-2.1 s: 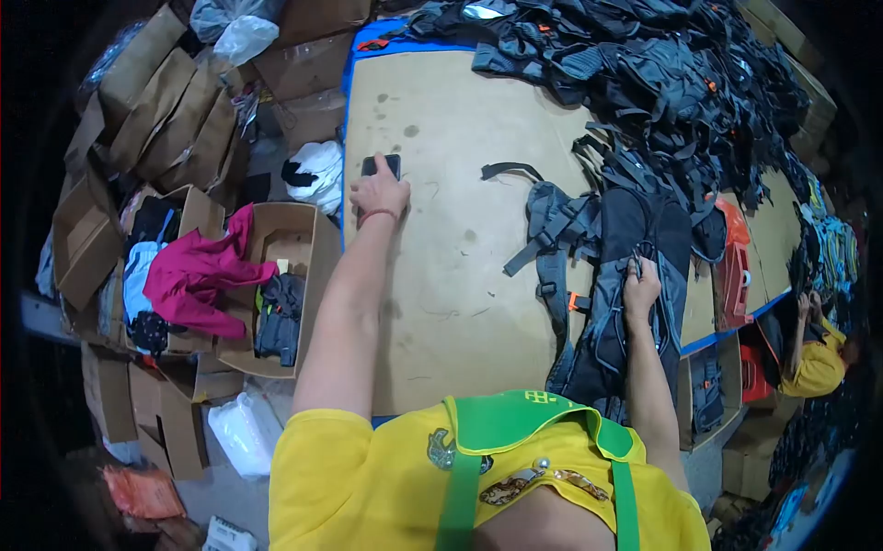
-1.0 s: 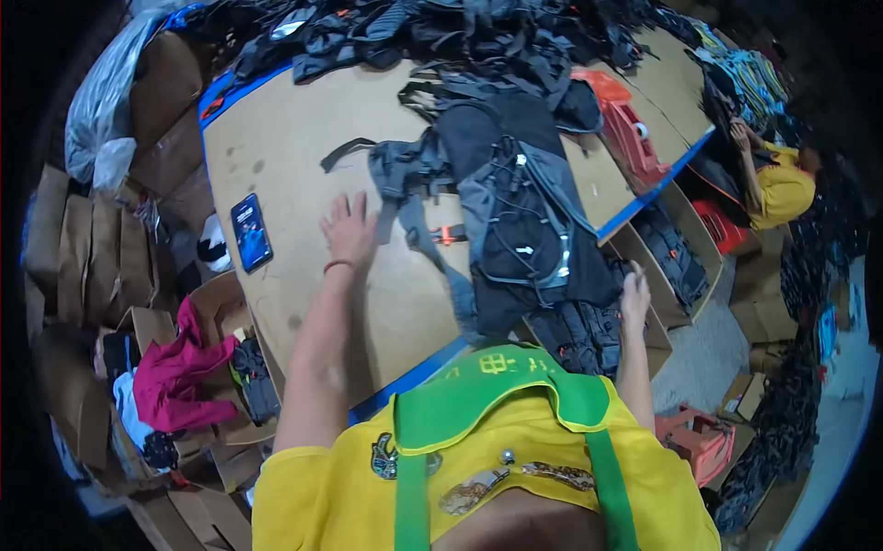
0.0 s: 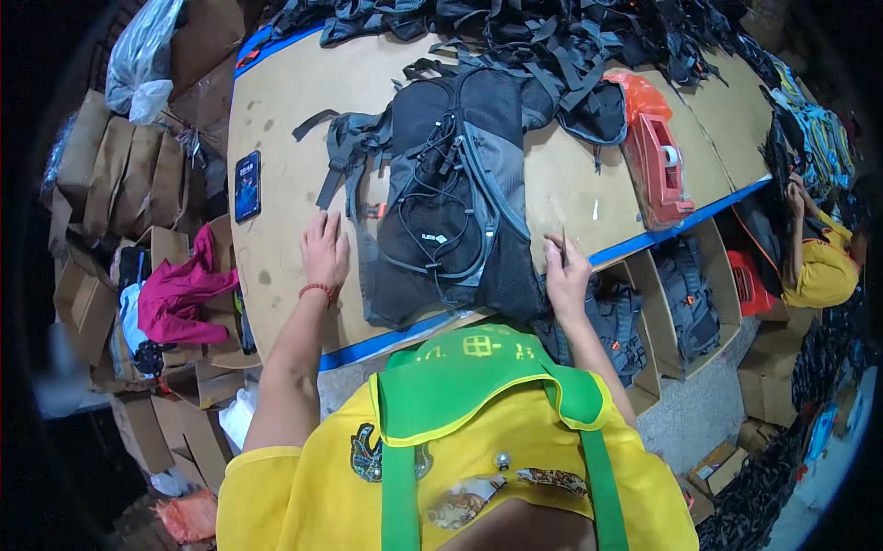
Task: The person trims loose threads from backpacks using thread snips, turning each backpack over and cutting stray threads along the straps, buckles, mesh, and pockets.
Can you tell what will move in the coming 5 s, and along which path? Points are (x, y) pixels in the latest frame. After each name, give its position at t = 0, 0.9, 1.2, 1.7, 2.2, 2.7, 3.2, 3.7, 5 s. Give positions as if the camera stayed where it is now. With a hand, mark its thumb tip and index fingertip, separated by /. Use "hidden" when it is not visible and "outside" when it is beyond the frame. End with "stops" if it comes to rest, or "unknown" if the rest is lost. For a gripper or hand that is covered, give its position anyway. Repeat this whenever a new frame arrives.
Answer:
black and grey backpack: (455, 200) (455, 198) (461, 193) (442, 196) (428, 184) (447, 145) (453, 166) (468, 162) (489, 166)
thread snips: (563, 249) (546, 245) (538, 269) (542, 242) (548, 157) (582, 33) (487, 147) (497, 186) (489, 210)
left hand: (342, 237)/(335, 215) (452, 105)/(439, 96) (457, 91)/(449, 87) (418, 88)/(410, 90) (344, 124)/(348, 111) (347, 185)/(348, 191) (425, 236)/(409, 190) (426, 223)/(409, 191) (413, 176)/(413, 151)
right hand: (552, 246)/(549, 237) (524, 255)/(537, 235) (522, 281)/(531, 262) (528, 262)/(529, 251) (540, 183)/(539, 170) (575, 34)/(568, 31) (485, 149)/(470, 124) (491, 187)/(496, 187) (489, 213)/(486, 207)

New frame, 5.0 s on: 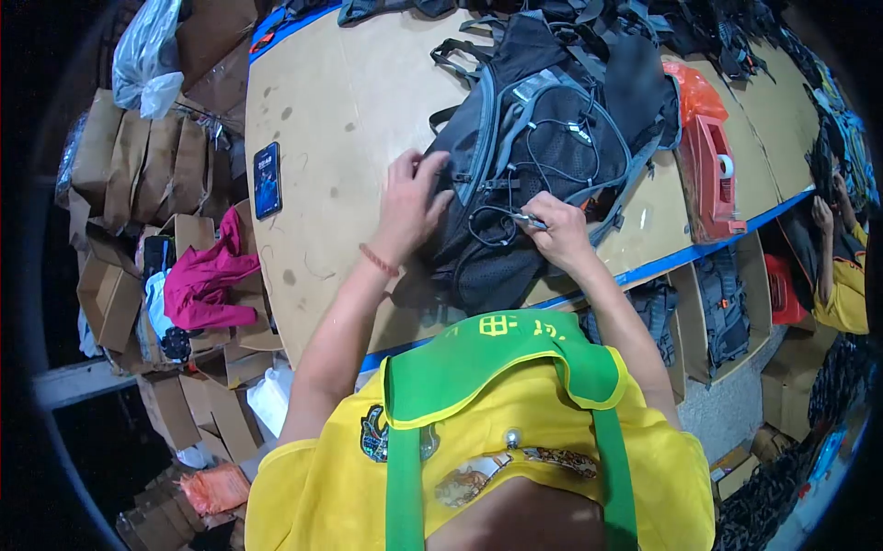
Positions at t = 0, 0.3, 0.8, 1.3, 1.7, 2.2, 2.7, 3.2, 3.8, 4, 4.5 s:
black and grey backpack: (531, 172) (538, 163) (535, 149) (514, 152) (509, 151) (541, 142) (534, 152) (458, 171) (451, 170) (441, 165) (438, 162)
thread snips: (528, 220) (533, 213) (482, 173) (480, 70) (495, 42) (577, 68) (607, 59) (608, 208) (537, 91) (508, 144) (413, 187)
left hand: (443, 182)/(443, 154) (457, 173)/(454, 163) (460, 190)/(450, 169) (474, 207)/(461, 205) (470, 200)/(456, 195) (519, 123)/(497, 119) (487, 122)/(473, 131) (385, 147)/(373, 144) (389, 130)/(390, 137) (381, 141)/(384, 145) (368, 179)/(360, 169)
right hand: (529, 223)/(526, 217) (523, 210)/(520, 191) (477, 180)/(475, 172) (496, 78)/(492, 75) (487, 59)/(492, 57) (555, 70)/(560, 59) (595, 67)/(592, 72) (590, 210)/(587, 214) (512, 103)/(506, 93) (494, 150)/(489, 140) (438, 182)/(435, 180)

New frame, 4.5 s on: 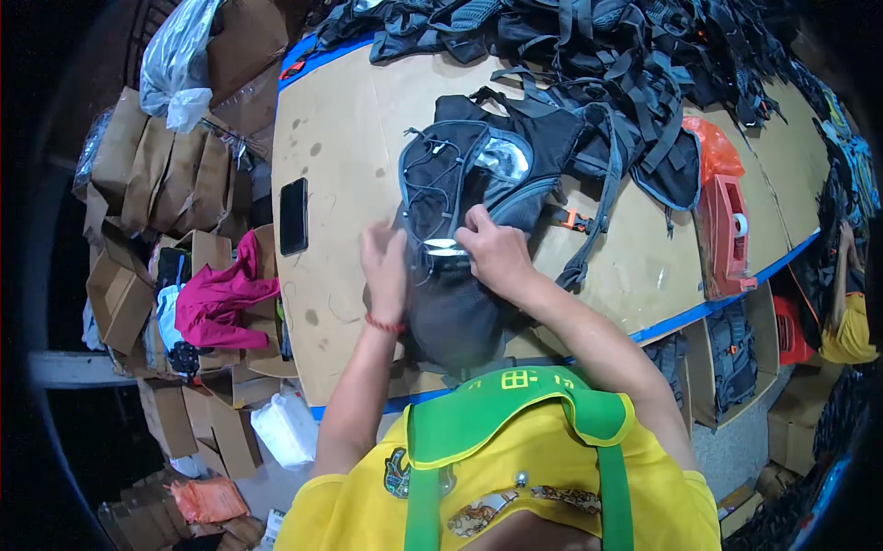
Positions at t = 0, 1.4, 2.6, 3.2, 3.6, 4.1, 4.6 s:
black and grey backpack: (472, 223) (475, 235) (473, 258) (480, 254) (475, 246) (472, 245) (470, 238)
thread snips: (447, 248) (496, 259) (474, 281) (468, 278) (456, 279) (500, 274) (452, 198)
left hand: (401, 235)/(394, 223) (454, 302)/(451, 287) (462, 344)/(465, 333) (448, 307)/(441, 307) (456, 307)/(448, 301) stops
right hand: (471, 244)/(469, 242) (507, 260)/(488, 241) (483, 280)/(478, 274) (476, 280)/(479, 272) (467, 282)/(463, 273) (502, 281)/(500, 270) (469, 199)/(473, 196)

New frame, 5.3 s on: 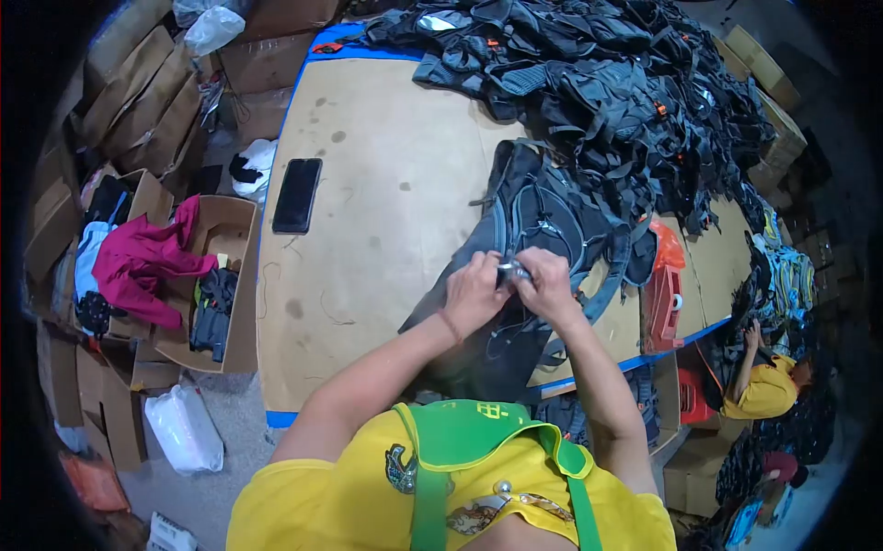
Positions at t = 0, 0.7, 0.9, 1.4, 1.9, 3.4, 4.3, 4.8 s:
black and grey backpack: (521, 262) (545, 265) (554, 271) (567, 277) (581, 282) (495, 285) (485, 288) (483, 296)
thread snips: (513, 270) (641, 196) (633, 211) (630, 219) (627, 229) (544, 369) (534, 354) (536, 354)
left hand: (506, 279)/(497, 268) (530, 300)/(515, 301) (571, 243)/(562, 232) (588, 215)/(567, 213) (588, 231)/(559, 232) (457, 357)/(439, 298) (431, 368)/(425, 325) (416, 371)/(419, 335)
right hand: (513, 273)/(522, 269) (633, 194)/(639, 206) (626, 206)/(629, 217) (631, 252)/(622, 247) (627, 233)/(632, 221) (531, 367)/(531, 362) (521, 358)/(520, 348) (524, 357)/(519, 355)

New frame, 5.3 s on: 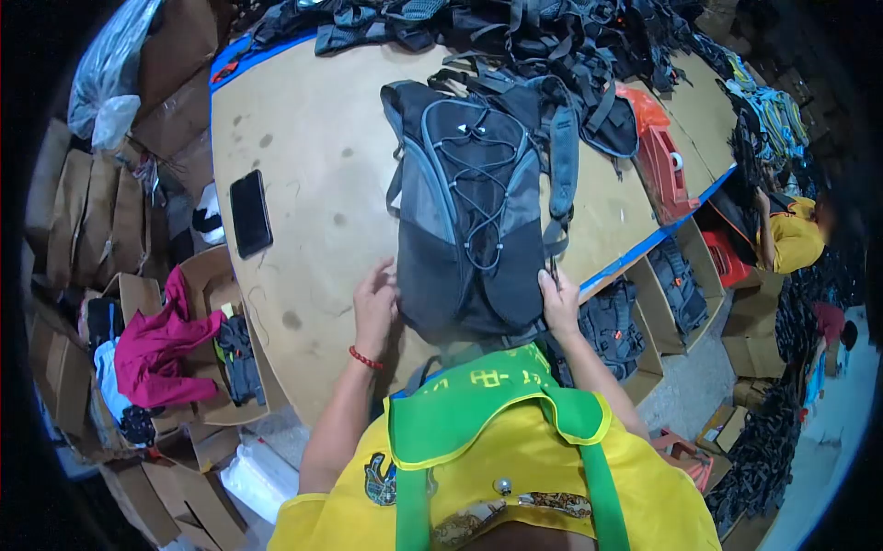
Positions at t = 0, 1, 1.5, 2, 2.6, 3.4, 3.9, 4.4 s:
black and grey backpack: (469, 209) (473, 188) (500, 178) (512, 185) (458, 190) (497, 231) (500, 237) (504, 240)
thread snips: (553, 270) (561, 274) (572, 271) (573, 271) (587, 264) (605, 291) (608, 294) (579, 269)
left hand: (390, 285)/(393, 261) (448, 224)/(443, 189) (492, 254)/(485, 204) (504, 278)/(494, 231) (430, 263)/(426, 166) (475, 257)/(469, 214) (517, 317)/(526, 309) (515, 307)/(523, 300)
right hand: (543, 272)/(538, 268) (549, 276)/(545, 273) (560, 271)/(552, 282) (565, 270)/(558, 287) (579, 264)/(559, 267) (616, 290)/(597, 291) (601, 293)/(597, 303) (580, 269)/(580, 260)

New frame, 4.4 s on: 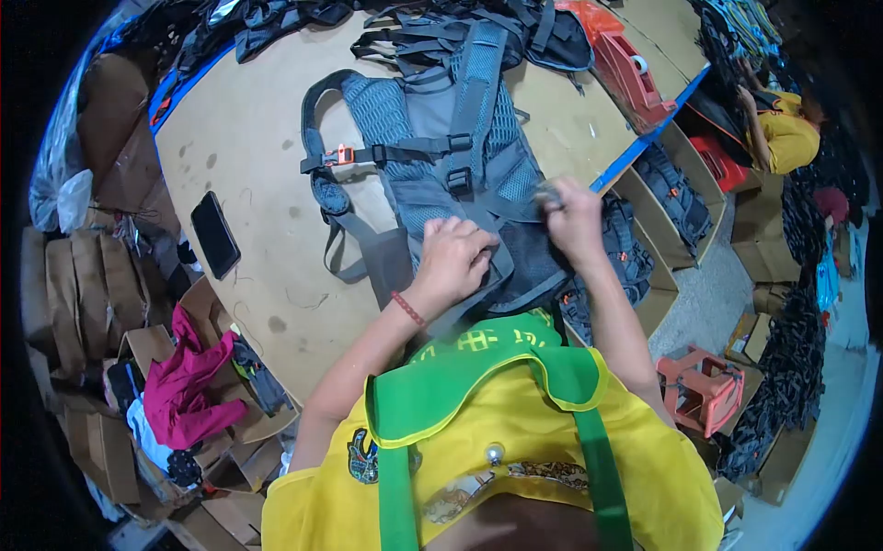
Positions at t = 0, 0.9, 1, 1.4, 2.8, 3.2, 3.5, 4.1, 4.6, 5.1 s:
thread snips: (548, 198) (537, 216) (545, 213) (484, 160) (402, 138) (399, 132) (397, 137) (423, 127) (435, 138) (437, 138)
left hand: (484, 255)/(492, 245) (315, 153)/(300, 137) (327, 157)/(320, 143) (450, 211)/(442, 192) (372, 145)/(378, 145) (376, 142)/(380, 143) (376, 144)/(381, 145) (366, 140)/(364, 132) (383, 128)/(384, 127) (365, 121)/(376, 123)
right hand: (549, 198)/(546, 188) (550, 221)/(540, 209) (547, 218)/(542, 206) (470, 166)/(472, 166) (409, 151)/(429, 140) (406, 141)/(428, 139) (404, 142)/(423, 139) (429, 136)/(436, 132) (432, 138)/(437, 137) (424, 147)/(426, 143)

